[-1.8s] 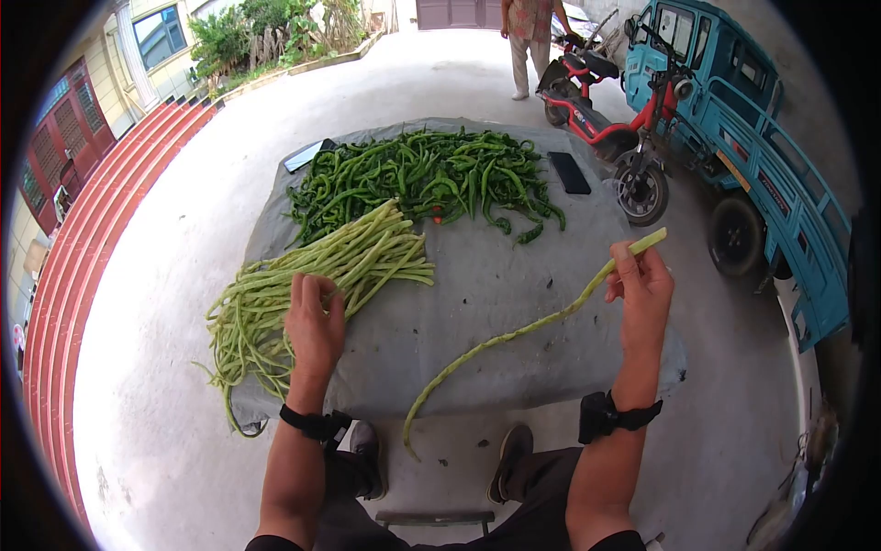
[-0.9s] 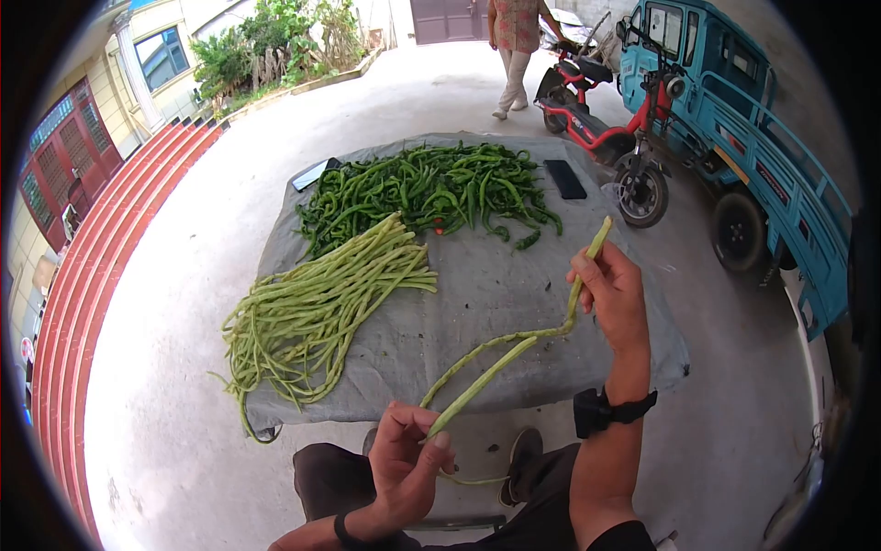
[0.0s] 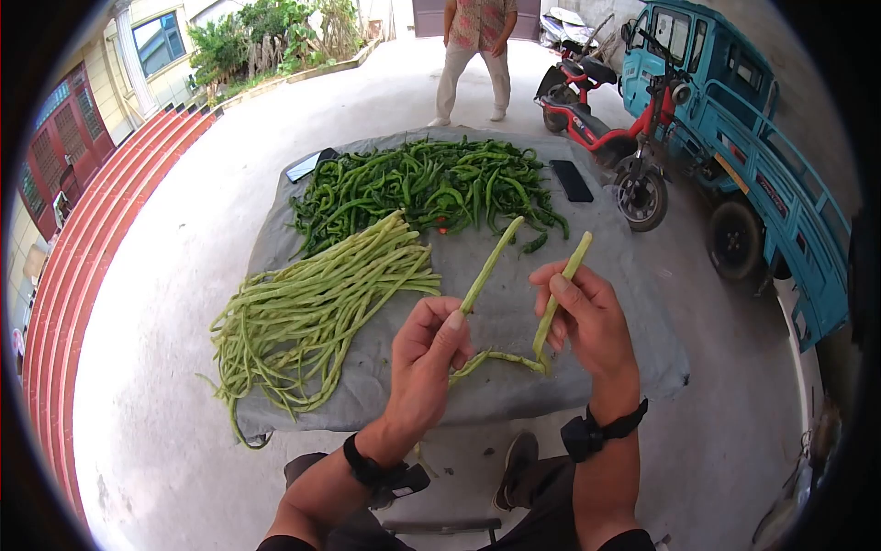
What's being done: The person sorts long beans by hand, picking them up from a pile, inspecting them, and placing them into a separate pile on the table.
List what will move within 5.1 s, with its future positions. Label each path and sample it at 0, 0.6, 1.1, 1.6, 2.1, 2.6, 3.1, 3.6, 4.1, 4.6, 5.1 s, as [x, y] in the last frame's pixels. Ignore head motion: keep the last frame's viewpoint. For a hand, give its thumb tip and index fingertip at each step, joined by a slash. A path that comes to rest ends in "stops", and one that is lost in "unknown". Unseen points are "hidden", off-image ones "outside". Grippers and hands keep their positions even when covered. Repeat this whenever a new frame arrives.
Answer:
small bunch of long green beans: [544, 331] [508, 328] [518, 328] [525, 327] [504, 334] [487, 325] [482, 330] [479, 331] [482, 336] [488, 336] [474, 331]
left hand: [458, 317]/[466, 313] [486, 333]/[485, 324] [421, 315]/[417, 299] [387, 314]/[382, 300] [409, 313]/[405, 308] [448, 337]/[444, 331] [461, 342]/[461, 336] [488, 343]/[492, 330] [491, 361]/[496, 334] [504, 365]/[502, 335] [478, 332]/[486, 323]
right hand: [560, 276]/[538, 281] [522, 289]/[497, 290] [544, 280]/[529, 290] [552, 278]/[537, 289] [523, 288]/[514, 299] [506, 284]/[490, 278] [507, 284]/[494, 286] [510, 281]/[496, 281] [523, 273]/[507, 281] [530, 272]/[511, 286] [480, 311]/[485, 292]

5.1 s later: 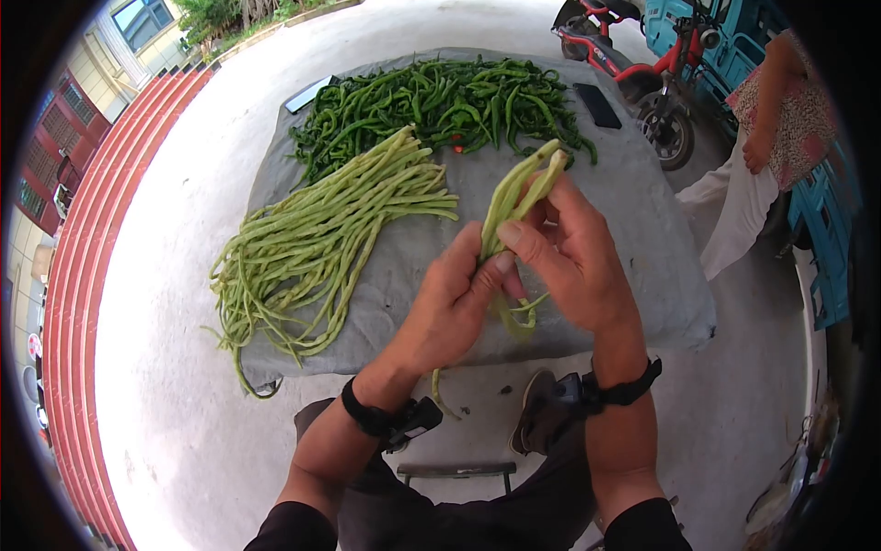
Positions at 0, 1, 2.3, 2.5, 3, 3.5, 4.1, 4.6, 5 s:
small bunch of long green beans: [501, 255] [387, 248] [486, 260] [482, 262] [474, 265] [464, 268] [462, 276] [468, 282] [478, 286]
green chili pepper: [562, 164] [562, 164] [562, 164] [562, 164] [555, 166] [540, 150] [552, 164] hidden hidden
left hand: [506, 256]/[514, 247] [269, 192]/[292, 177] [428, 205]/[449, 198] [428, 209]/[449, 202] [435, 219]/[457, 215] [430, 225]/[451, 220] [427, 232]/[448, 230] [441, 238]/[462, 237] [443, 234]/[464, 231]
right hand: [509, 228]/[514, 206] [475, 288]/[465, 282] [631, 269]/[632, 254] [597, 234]/[596, 225] [559, 178]/[554, 161] [533, 156]/[544, 141] [540, 161]/[549, 159] [533, 110]/[543, 99] [535, 225]/[524, 211]

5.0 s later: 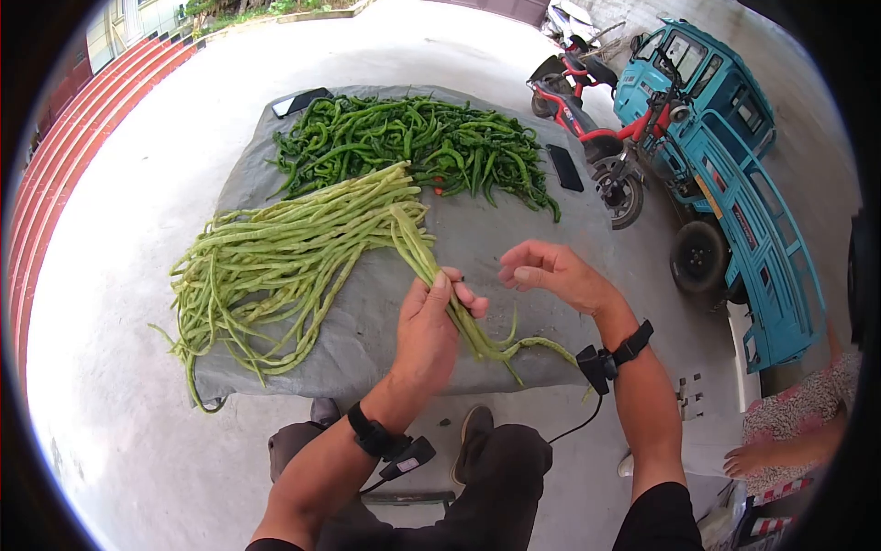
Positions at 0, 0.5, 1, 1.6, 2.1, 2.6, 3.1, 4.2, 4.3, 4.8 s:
small bunch of long green beans: [465, 325] [502, 321] [587, 337] [569, 280] [580, 281] [566, 277] [556, 272] stops
left hand: [440, 275]/[459, 274] [471, 274]/[489, 270] [561, 285]/[570, 288] [537, 225]/[536, 231] [524, 219]/[515, 225] [514, 215]/[507, 216] [499, 249]/[492, 249] [327, 448]/[327, 442] [324, 450]/[323, 444] [301, 391]/[302, 382]
right hand: [518, 276]/[506, 262] [535, 374]/[539, 358] [612, 382]/[604, 371] [619, 325]/[623, 315] [646, 342]/[647, 335] [642, 354]/[644, 342] [655, 365]/[664, 349] [481, 467]/[492, 453] stops

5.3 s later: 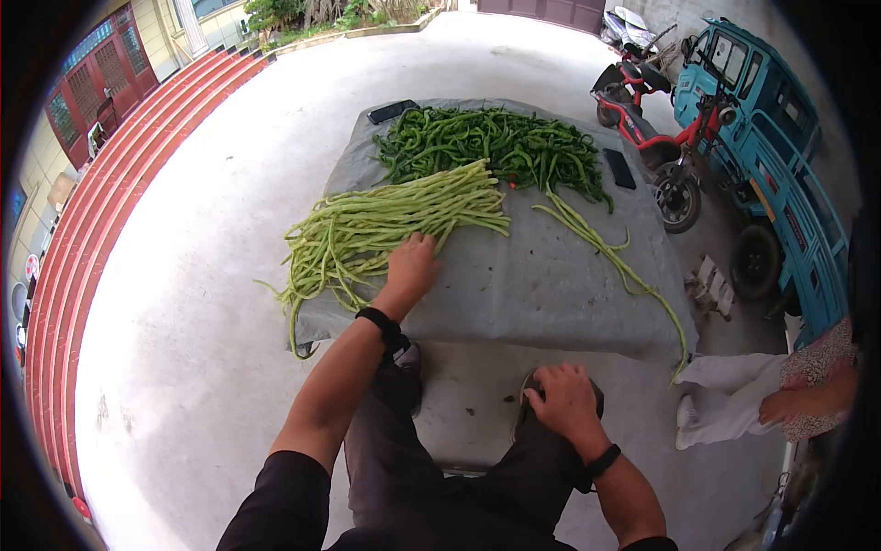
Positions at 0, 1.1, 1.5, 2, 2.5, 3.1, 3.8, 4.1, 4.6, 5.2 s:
small bunch of long green beans: hidden [468, 281] [496, 259] [504, 282] [505, 326] [521, 267] [526, 270] [525, 274] [526, 272] [530, 255]
left hand: [436, 261]/[429, 248] [459, 292]/[462, 287] [465, 279]/[468, 272] [482, 234]/[484, 228] [478, 302]/[485, 295] [444, 214]/[444, 210] [418, 210]/[418, 191] [428, 215]/[424, 201] [435, 203]/[432, 197] [507, 253]/[503, 243]
right hand: [531, 393]/[542, 384] [500, 271]/[482, 285] [531, 220]/[514, 220] [550, 228]/[531, 233] [526, 289]/[510, 301] [545, 221]/[533, 229] [546, 229]/[534, 237] [544, 234]/[533, 243] [542, 235]/[530, 245] [559, 226]/[544, 221]

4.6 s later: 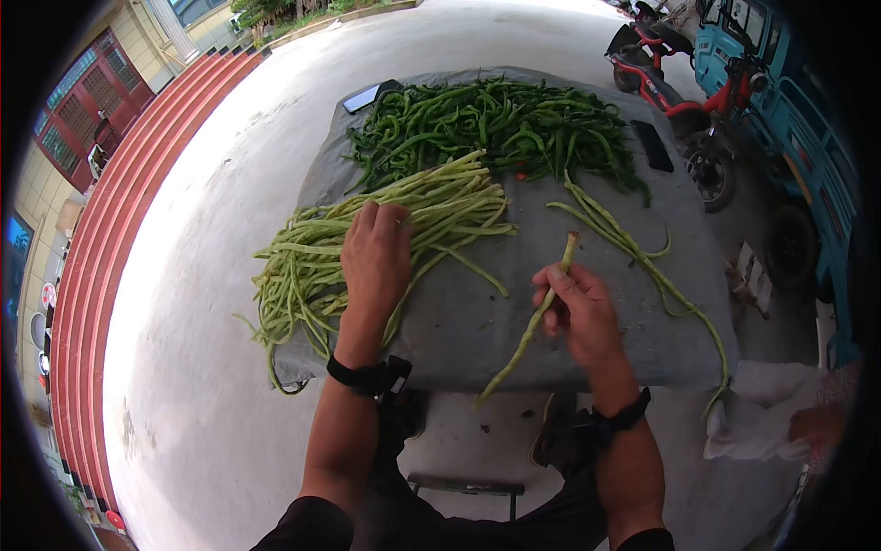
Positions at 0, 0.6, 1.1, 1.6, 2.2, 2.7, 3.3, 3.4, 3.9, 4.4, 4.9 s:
small bunch of long green beans: [534, 321] [539, 300] [543, 294] [567, 306] [577, 306] [571, 309] [553, 305] [555, 304] [569, 299] [589, 295] [598, 278]
left hand: [403, 227]/[399, 219] [506, 295]/[500, 284] [533, 312]/[530, 302] [539, 348]/[542, 337] [405, 240]/[403, 222] [409, 225]/[405, 216] [503, 284]/[499, 277] [503, 291]/[499, 283] [528, 314]/[530, 300] [565, 344]/[566, 303] [513, 305]/[515, 283]
right hand: [557, 266]/[540, 280] [582, 256]/[560, 246] [590, 255]/[570, 257] [651, 246]/[636, 243] [660, 248]/[647, 246] [641, 248]/[626, 247] [600, 254]/[588, 238] [608, 253]/[593, 236] [613, 250]/[602, 251] [680, 240]/[666, 237] [759, 273]/[750, 264]

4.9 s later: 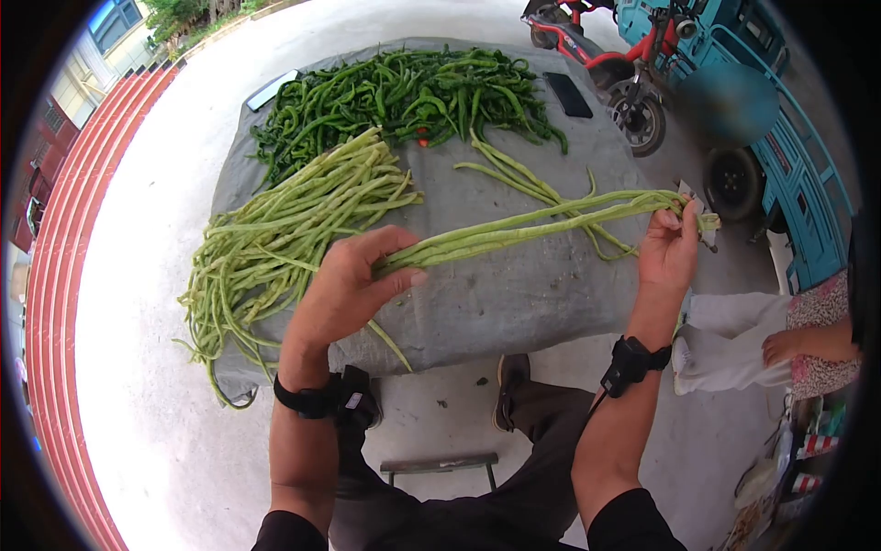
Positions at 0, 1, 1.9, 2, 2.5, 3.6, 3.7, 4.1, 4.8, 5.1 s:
small bunch of long green beans: [509, 231] [521, 221] [534, 243] [504, 280] [490, 288] [483, 293] [480, 293] [389, 259] [352, 251] [362, 250]
left hand: [417, 275]/[416, 251] [351, 249]/[350, 222] [459, 257]/[458, 221] [492, 284]/[483, 223] [499, 285]/[494, 239] [483, 281]/[491, 279] [488, 283]/[497, 272] [342, 214]/[377, 197] [202, 243]/[214, 221] [203, 248]/[216, 224]
right hand: [698, 204]/[686, 196] [717, 218]/[706, 208] [563, 219]/[559, 215] [496, 254]/[501, 243] [474, 255]/[481, 249] [473, 248]/[478, 237] [471, 247]/[480, 238] [425, 304]/[421, 273] [490, 273]/[484, 265] [532, 256]/[519, 246]

